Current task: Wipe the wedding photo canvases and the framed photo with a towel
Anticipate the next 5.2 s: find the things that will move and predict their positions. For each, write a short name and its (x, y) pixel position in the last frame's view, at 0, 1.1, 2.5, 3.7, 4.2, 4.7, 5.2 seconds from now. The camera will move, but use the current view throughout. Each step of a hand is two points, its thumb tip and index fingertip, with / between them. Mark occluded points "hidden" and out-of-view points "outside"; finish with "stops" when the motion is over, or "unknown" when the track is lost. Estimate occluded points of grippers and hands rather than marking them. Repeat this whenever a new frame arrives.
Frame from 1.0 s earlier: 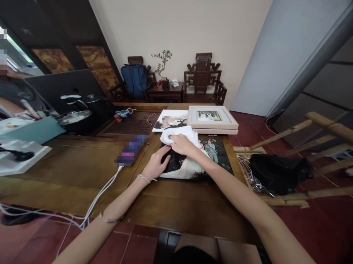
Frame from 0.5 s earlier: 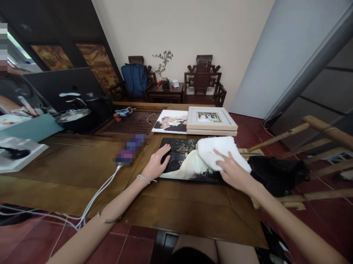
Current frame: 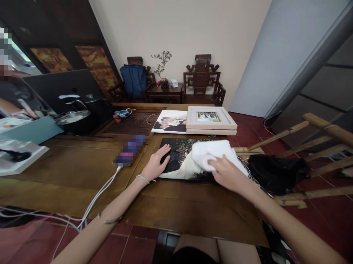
white towel: (217, 156) (211, 143) (201, 175) (197, 166) (180, 152) (198, 145) (186, 137)
left hand: (170, 156)/(172, 148) (170, 156)/(173, 148) (170, 156)/(173, 148) (168, 156)/(171, 146) (157, 148)/(162, 139) (170, 155)/(172, 148) (170, 157)/(172, 149)
right hand: (218, 171)/(206, 168) (214, 153)/(207, 155) (200, 201)/(187, 196) (197, 185)/(185, 181) (179, 169)/(169, 167) (197, 156)/(189, 156) (185, 143)/(178, 142)

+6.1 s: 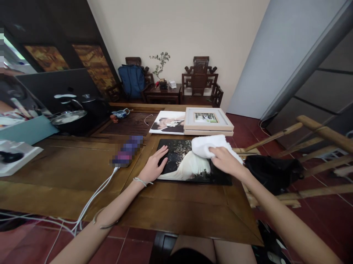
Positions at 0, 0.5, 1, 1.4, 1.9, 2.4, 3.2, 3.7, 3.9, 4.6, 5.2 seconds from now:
white towel: (214, 147) (221, 173) (209, 144) (213, 165) (207, 147) (215, 183) (201, 163) (192, 145) (192, 144) (189, 143) (194, 164)
right hand: (217, 158)/(208, 158) (225, 197)/(213, 194) (212, 154)/(205, 154) (215, 185)/(203, 181) (209, 159)/(202, 159) (218, 211)/(205, 204) (197, 181)/(188, 176) (189, 156)/(182, 154) (187, 155)/(180, 149) (184, 153)/(177, 149) (193, 180)/(185, 179)

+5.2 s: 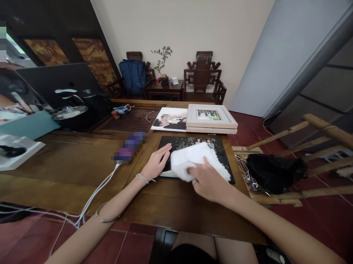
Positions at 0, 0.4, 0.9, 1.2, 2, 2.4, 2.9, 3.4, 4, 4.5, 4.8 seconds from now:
white towel: (197, 162) (177, 136) (219, 142) (229, 184) (224, 164) (216, 154) (219, 165) (209, 147) (210, 186) (198, 136) (198, 161)
right hand: (196, 178)/(188, 177) (171, 140)/(166, 139) (220, 152)/(213, 151) (236, 208)/(221, 204) (227, 182)/(216, 180) (220, 167)/(212, 169) (220, 186)/(208, 182) (210, 157)/(202, 158) (210, 213)/(194, 206) (195, 146)/(187, 143) (191, 182)/(183, 176)

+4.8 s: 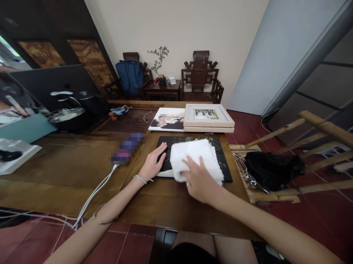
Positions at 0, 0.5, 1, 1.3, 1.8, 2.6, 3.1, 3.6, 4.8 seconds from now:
white towel: (195, 160) (189, 144) (189, 165) (195, 164) (173, 153) (174, 136) (217, 143) (217, 157) (202, 136)
left hand: (167, 154)/(169, 145) (167, 154)/(171, 147) (166, 154)/(171, 146) (167, 154)/(171, 147) (150, 146)/(155, 135) (168, 156)/(171, 148) stops
right hand: (188, 181)/(180, 176) (186, 153)/(178, 153) (181, 187)/(174, 182) (196, 179)/(187, 180) (171, 175)/(164, 172) (169, 142)/(164, 141) (217, 158)/(210, 156) (219, 170)/(212, 169) (201, 142)/(196, 144)

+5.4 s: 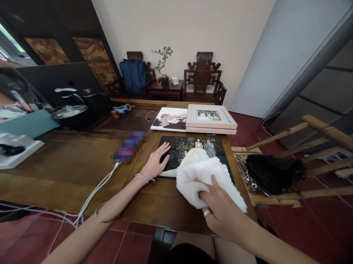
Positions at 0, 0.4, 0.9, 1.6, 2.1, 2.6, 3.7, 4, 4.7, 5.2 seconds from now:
white towel: (208, 183) (198, 136) (199, 185) (191, 152) (196, 150) (179, 168) (218, 143) (224, 179) (212, 139) (218, 188)
right hand: (209, 207)/(194, 202) (195, 141)/(190, 142) (197, 209)/(184, 204) (184, 166)/(178, 162) (192, 161)/(185, 159) (179, 187)/(172, 189) (218, 152)/(211, 151) (230, 204)/(219, 204) (212, 146)/(206, 146) (225, 210)/(211, 209)

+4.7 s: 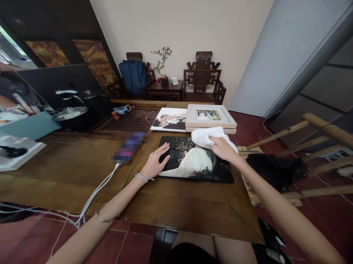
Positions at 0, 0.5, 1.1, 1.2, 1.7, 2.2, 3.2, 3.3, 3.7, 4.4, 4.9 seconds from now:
white towel: (212, 139) (217, 188) (216, 143) (219, 154) (206, 155) (204, 156) (192, 164) (195, 180) (201, 141) (198, 157) (177, 135)
right hand: (212, 145)/(206, 146) (225, 209)/(211, 208) (217, 151)/(210, 151) (221, 167)/(214, 167) (206, 168)/(198, 168) (202, 173)/(193, 172) (186, 182)/(180, 179) (189, 203)/(181, 200) (194, 149)/(189, 148) (197, 169)/(192, 172) (172, 139)/(166, 138)

